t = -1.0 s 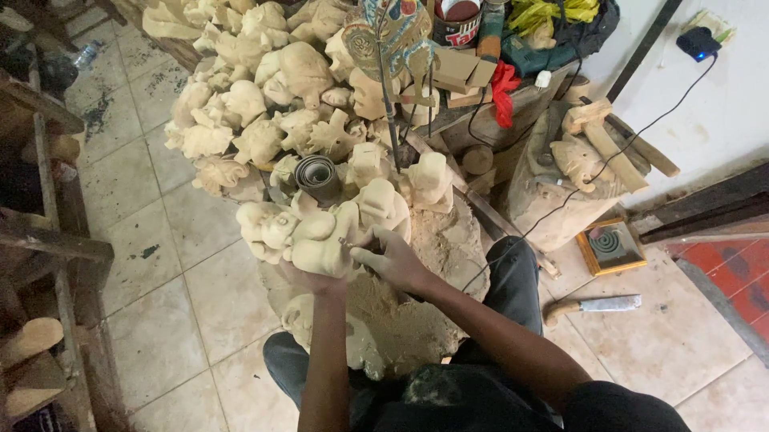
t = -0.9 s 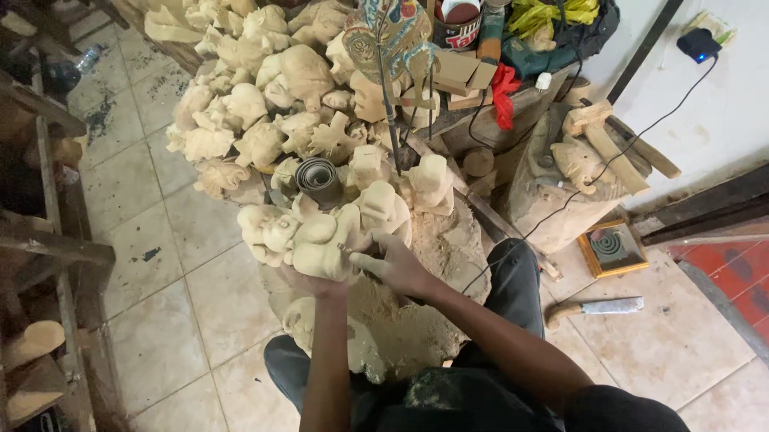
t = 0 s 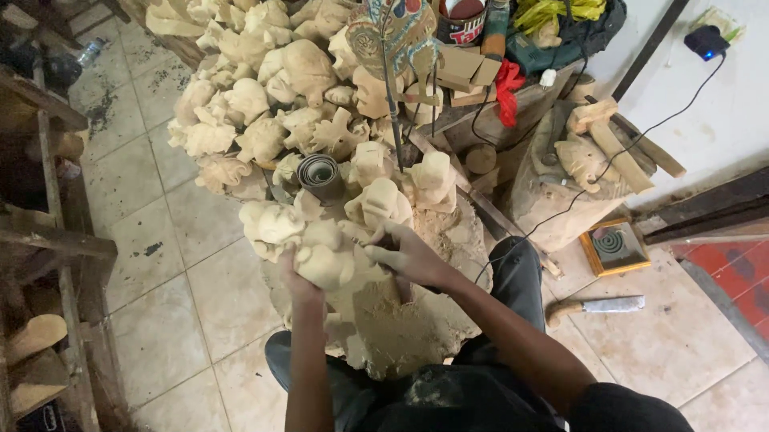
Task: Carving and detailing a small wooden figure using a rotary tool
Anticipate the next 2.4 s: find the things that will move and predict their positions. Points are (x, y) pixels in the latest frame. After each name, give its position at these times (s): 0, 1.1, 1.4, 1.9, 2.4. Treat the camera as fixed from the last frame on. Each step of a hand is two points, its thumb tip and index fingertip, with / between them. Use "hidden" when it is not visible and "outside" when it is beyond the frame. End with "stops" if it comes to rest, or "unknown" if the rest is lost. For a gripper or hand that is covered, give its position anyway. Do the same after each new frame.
left hand: (289, 243)/(301, 231) (349, 266)/(316, 236) (349, 264)/(317, 238) (351, 267)/(316, 239) (349, 265)/(323, 239)
right hand: (365, 251)/(370, 246) (349, 242)/(358, 233) (355, 245)/(362, 233) (359, 246)/(364, 234) (356, 250)/(359, 240)

